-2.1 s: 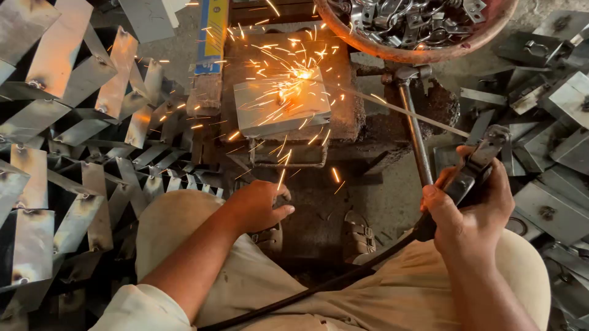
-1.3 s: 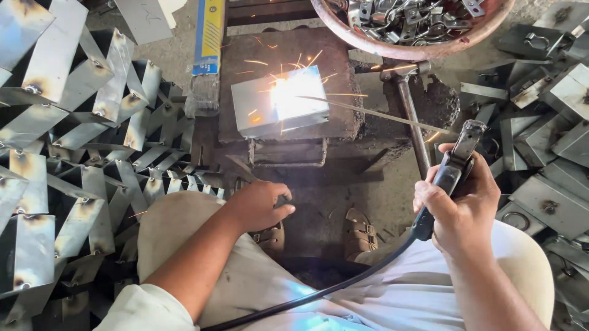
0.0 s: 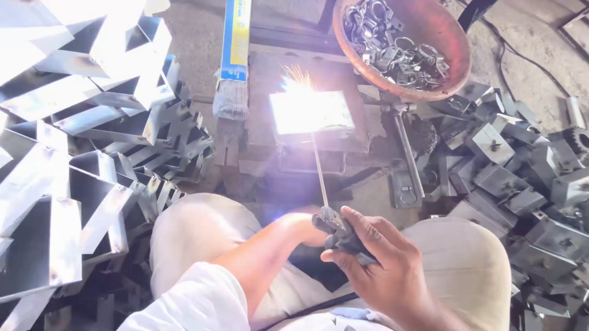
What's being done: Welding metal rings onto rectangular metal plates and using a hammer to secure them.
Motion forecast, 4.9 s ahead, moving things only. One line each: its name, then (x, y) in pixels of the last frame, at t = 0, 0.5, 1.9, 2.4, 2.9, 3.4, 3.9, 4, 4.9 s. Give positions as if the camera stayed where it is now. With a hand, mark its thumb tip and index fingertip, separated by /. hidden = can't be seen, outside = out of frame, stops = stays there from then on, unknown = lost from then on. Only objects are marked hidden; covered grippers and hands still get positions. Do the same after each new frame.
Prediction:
welding electrode holder with rod: (346, 237) (336, 234) (334, 230) (461, 196) (532, 292) (483, 304) (483, 304) (483, 304) hidden
rectangular metal tray plate: (311, 114) (311, 114) (311, 114) (311, 114) (309, 113) (350, 141) outside outside hidden
left hand: (333, 239)/(336, 235) (342, 240)/(347, 236) (335, 235)/(338, 230) (323, 233)/(326, 214) (281, 141)/(285, 81) (354, 159)/(376, 130) (576, 228)/outside (510, 229)/(534, 188) outside
right hand: (328, 252)/(346, 207) (326, 245)/(340, 203) (322, 246)/(339, 200) (481, 192)/(479, 166) (557, 290)/(531, 280) (473, 309)/(458, 327) (521, 302)/(506, 307) (533, 291)/(518, 296) (393, 151)/(396, 149)

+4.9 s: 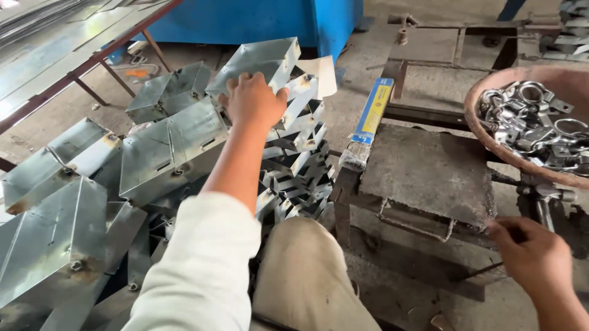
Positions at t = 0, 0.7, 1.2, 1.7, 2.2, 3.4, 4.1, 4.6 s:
rectangular metal tray plate: (258, 66) (419, 184) (415, 221) (413, 227) (411, 232) (411, 232) (412, 225) (413, 230)
metal ring with bracket: hidden hidden hidden hidden (533, 163) (465, 213) (419, 197) (413, 202)
steel-handled hammer: (545, 210) (545, 210) (545, 210) (545, 210) (545, 210) (545, 210) (544, 229) outside
left hand: (283, 95)/(260, 80) (429, 176)/(426, 176) (428, 254)/(428, 246) (564, 168)/(552, 160) (546, 152)/(544, 154) (447, 190)/(450, 206) (427, 181)/(425, 178) (415, 189)/(421, 180)
right hand: (494, 226)/(502, 226) (494, 242)/(496, 240) (482, 262)/(487, 248) (482, 252)/(481, 239) (505, 242)/(507, 236) (521, 231)/(509, 230) (529, 263)/(548, 259) outside

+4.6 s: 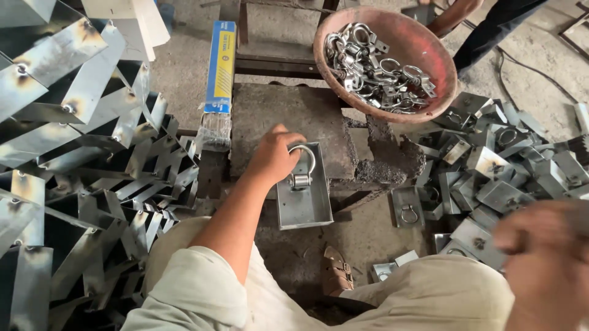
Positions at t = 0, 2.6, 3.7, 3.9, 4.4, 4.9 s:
welding electrode holder with rod: hidden (497, 234) (432, 214) (428, 215) (431, 218) (438, 217)
rectangular metal tray plate: (304, 188) (298, 135) (298, 133) (299, 133) stops
metal ring with bracket: (300, 165) (300, 127) (300, 124) (301, 125) stops
steel-handled hammer: (552, 225) (402, 169) stops
left hand: (299, 151)/(302, 140) (293, 122)/(293, 118) (295, 121)/(293, 118) (292, 121)/(294, 116) (291, 123)/(293, 119) (296, 124)/(296, 120)
right hand: (540, 215)/(522, 229) (498, 229)/(506, 211) (399, 239)/(431, 203) (396, 244)/(430, 209) (396, 242)/(431, 209) (401, 241)/(432, 211)

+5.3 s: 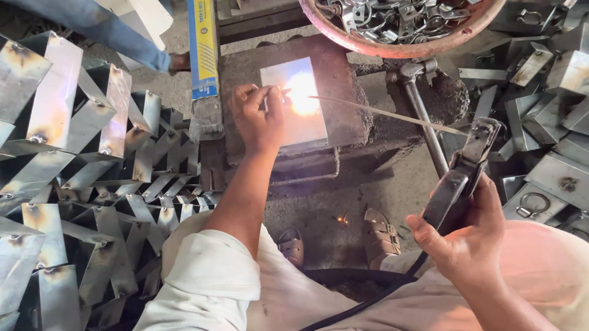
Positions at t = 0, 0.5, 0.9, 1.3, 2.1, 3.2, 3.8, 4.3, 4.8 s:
welding electrode holder with rod: (459, 182) (454, 179) (501, 170) (489, 169) (504, 181) (459, 162) (459, 161) (459, 162) (502, 171)
left hand: (276, 92)/(274, 91) (266, 92)/(269, 93) (260, 95)/(266, 92) (330, 143)/(267, 125) (241, 163)/(316, 158) (275, 185)/(274, 170) (305, 208)/(303, 199) (309, 207)/(305, 201) (372, 243)/(369, 227)
right hand: (412, 220)/(453, 174) (407, 219)/(448, 171) (487, 180)/(497, 146) (517, 160)/(496, 155) (537, 161)/(514, 165) (439, 185)/(463, 142) (435, 184)/(458, 146) (442, 180)/(456, 157) (540, 166)/(517, 148)

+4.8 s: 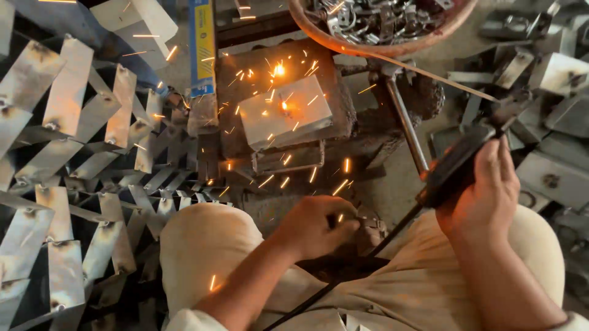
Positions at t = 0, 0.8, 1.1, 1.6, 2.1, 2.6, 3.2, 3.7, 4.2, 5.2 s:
welding electrode holder with rod: (467, 154) hidden hidden hidden outside (190, 255) (577, 320) outside outside hidden
rectangular metal tray plate: (285, 112) (285, 112) (285, 112) (285, 112) (285, 112) (285, 112) (266, 96) (343, 115) outside outside
left hand: (353, 223)/(351, 210) (343, 233)/(343, 220) (324, 252)/(326, 238) (319, 269)/(322, 253) (337, 243)/(340, 224) (332, 233)/(335, 203) (246, 133)/(226, 80) (401, 120)/(423, 47) (360, 204)/(366, 165) outside
right hand: (493, 144)/(477, 131) (278, 261)/(270, 226) (279, 254)/(272, 218) (274, 256)/(265, 222) (277, 255)/(268, 220) (395, 200)/(403, 175) (570, 286)/(543, 276) (560, 296)/(559, 311) outside (385, 122)/(389, 119)

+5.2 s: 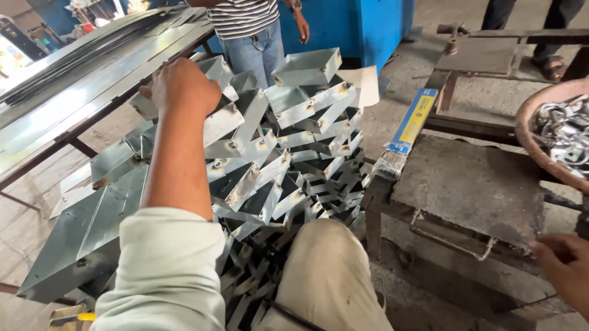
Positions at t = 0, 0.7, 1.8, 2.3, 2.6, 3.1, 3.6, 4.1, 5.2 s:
rectangular metal tray plate: (189, 85) (457, 201) (441, 246) (441, 246) (441, 246) (446, 235) (451, 232) (460, 230) (443, 190)
metal ring with bracket: hidden hidden (561, 146) (548, 198) (480, 218) (444, 206) (451, 203) (451, 201) (445, 177)
steel-handled hammer: (567, 236) (567, 236) (567, 236) (567, 236) (567, 236) (578, 242) (587, 244) outside (588, 251)
left hand: (214, 82)/(192, 74) (442, 201)/(440, 198) (571, 165)/(562, 144) (541, 164)/(549, 170) (480, 188)/(487, 193) (450, 184)/(444, 187) (452, 187)/(452, 174) (448, 187)/(445, 180) (445, 185)/(444, 172)
right hand: (535, 245)/(542, 247) (540, 244)/(544, 238) (531, 254)/(533, 245) (587, 228)/(539, 241) (485, 247)/(481, 250) (564, 260)/outside (566, 274)/outside (525, 267)/(537, 252) (582, 290)/outside

